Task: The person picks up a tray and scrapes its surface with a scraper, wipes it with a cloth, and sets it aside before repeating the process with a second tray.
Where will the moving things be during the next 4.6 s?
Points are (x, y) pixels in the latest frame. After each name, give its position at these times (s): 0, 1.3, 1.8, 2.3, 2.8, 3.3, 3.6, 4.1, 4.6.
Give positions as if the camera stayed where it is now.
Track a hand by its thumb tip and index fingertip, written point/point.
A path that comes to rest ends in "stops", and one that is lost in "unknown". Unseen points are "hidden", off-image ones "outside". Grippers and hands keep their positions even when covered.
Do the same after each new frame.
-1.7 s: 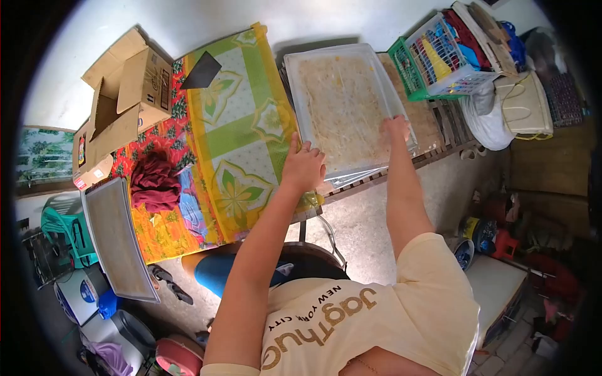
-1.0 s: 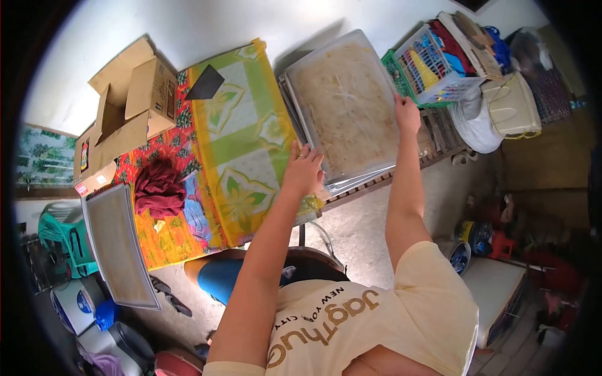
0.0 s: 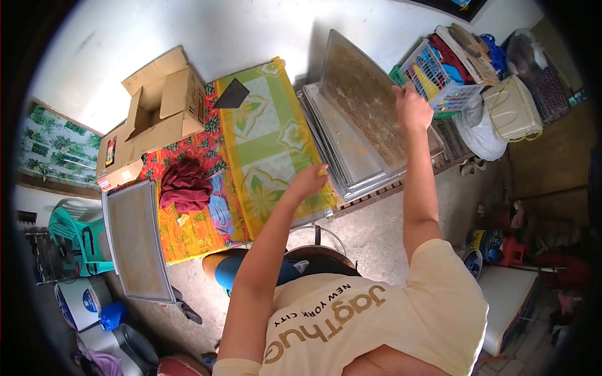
stained metal baking tray: (367, 99) (259, 173) (253, 188) (247, 195) (238, 196) (246, 195) stops
flat black scraper: (232, 94) (232, 94) (232, 94) (232, 94) (232, 96) (266, 109) (302, 149) (302, 140) (284, 151)
left hand: (328, 177)/(326, 166) (183, 214)/(193, 204) (193, 219)/(193, 212) (194, 222)/(194, 213) (194, 222)/(195, 215) (193, 221)/(196, 215) (194, 220)/(196, 215) (196, 221)/(190, 211) (199, 223)/(189, 211)
right hand: (395, 89)/(408, 94) (325, 175)/(319, 178) (281, 243)/(289, 247) (238, 111)/(246, 103) (233, 103)/(255, 86) (268, 97)/(269, 90) (302, 132)/(304, 127) (295, 143)/(300, 123) (278, 156)/(275, 138)

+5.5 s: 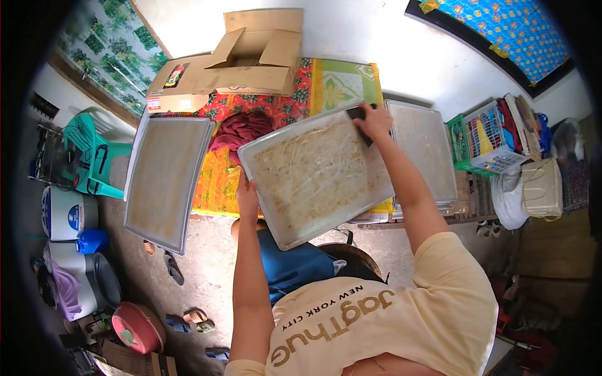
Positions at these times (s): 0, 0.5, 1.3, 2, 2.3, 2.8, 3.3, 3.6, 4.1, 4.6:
flat black scraper: (362, 122) (345, 130) (314, 162) (371, 163) (343, 176) (336, 170) (383, 131) (355, 120) (294, 158) (300, 149)
right hand: (353, 123)/(359, 108) (338, 132)/(340, 115) (309, 169)/(308, 149) (366, 163)/(373, 145) (339, 178)/(347, 158) (332, 171)/(342, 152) (379, 125)/(389, 116) (349, 117)/(354, 104) (297, 165)/(288, 152) (297, 154)/(296, 140)

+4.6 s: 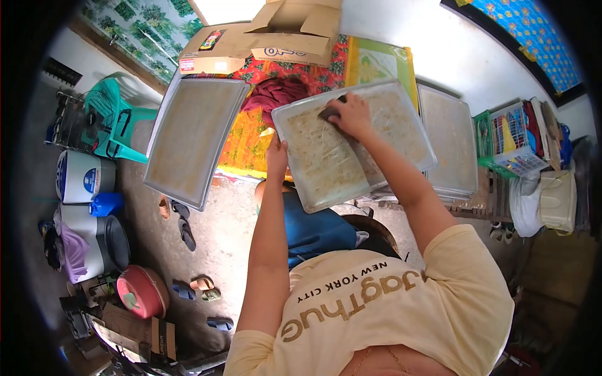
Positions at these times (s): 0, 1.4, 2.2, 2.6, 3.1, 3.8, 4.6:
flat black scraper: (335, 114) (413, 130) (353, 124) (327, 113) (307, 108) (313, 154) (416, 120)
left hand: (284, 142)/(277, 129) (283, 143)/(280, 134) (284, 142)/(281, 133) (282, 141)/(281, 133) (282, 144)/(281, 135) (280, 145)/(281, 134) (279, 123)/(277, 114)
right hand: (332, 119)/(331, 105) (410, 131)/(419, 112) (349, 125)/(355, 106) (321, 119)/(324, 97) (304, 114)/(299, 92) (319, 161)/(304, 146) (413, 113)/(427, 104)

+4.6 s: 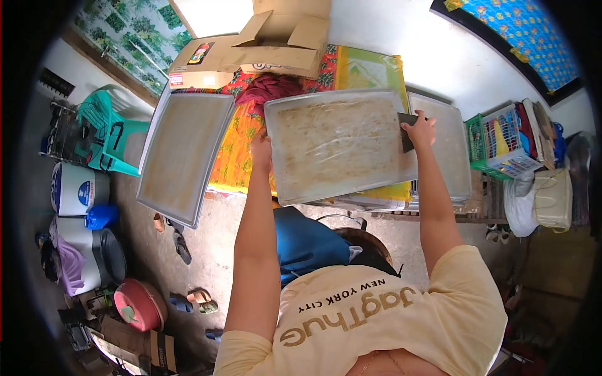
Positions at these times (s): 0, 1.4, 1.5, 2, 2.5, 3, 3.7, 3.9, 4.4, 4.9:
flat black scraper: (407, 130) (324, 152) (323, 162) (353, 156) (389, 141) (382, 132) (346, 143) (341, 138) (340, 124) (346, 114)
left hand: (269, 138)/(266, 129) (275, 171)/(270, 159) stops
right hand: (404, 124)/(418, 113) (325, 158)/(321, 141) (327, 163)/(323, 147) (355, 164)/(352, 145) (386, 143)/(394, 126) (378, 129)/(388, 115) (344, 143)/(349, 125) (337, 141)/(340, 123) (334, 126)/(337, 109) (340, 117)/(343, 99)

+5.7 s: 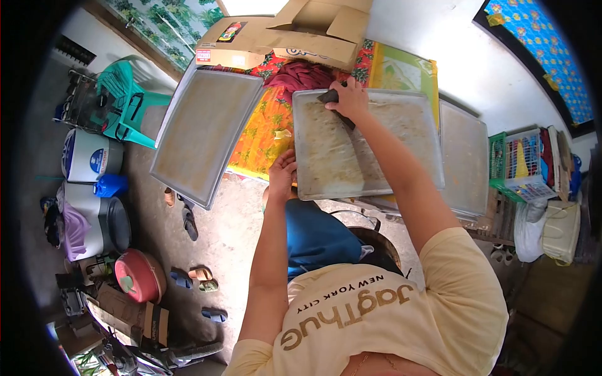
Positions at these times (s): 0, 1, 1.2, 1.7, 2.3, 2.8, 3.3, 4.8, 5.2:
flat black scraper: (336, 104) (325, 159) (325, 149) (326, 171) (442, 152) (422, 155) (373, 161) (362, 115) (351, 112)
right hand: (328, 107)/(333, 88) (327, 173)/(321, 153) (326, 164)/(320, 144) (331, 181)/(321, 166) (434, 155)/(449, 136) (417, 155)/(434, 141) (368, 163)/(384, 142) (355, 114)/(363, 99) (340, 108)/(349, 94)

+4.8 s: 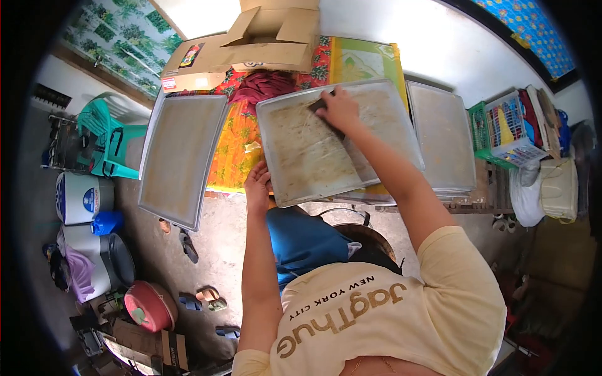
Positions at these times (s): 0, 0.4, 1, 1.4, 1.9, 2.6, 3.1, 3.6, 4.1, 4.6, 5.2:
flat black scraper: (325, 113) (314, 112) (295, 165) (415, 145) (393, 143) (356, 185) (361, 183) (359, 185) (343, 175) (334, 182) (376, 135)
right hand: (318, 113)/(324, 97) (302, 110)/(309, 95) (290, 169)/(291, 149) (405, 142)/(423, 128) (387, 144)/(404, 127) (369, 191)/(366, 184) (364, 192)/(350, 177) (361, 193)/(351, 180) (341, 180)/(332, 166) (331, 187)/(322, 176) (377, 146)/(375, 137)

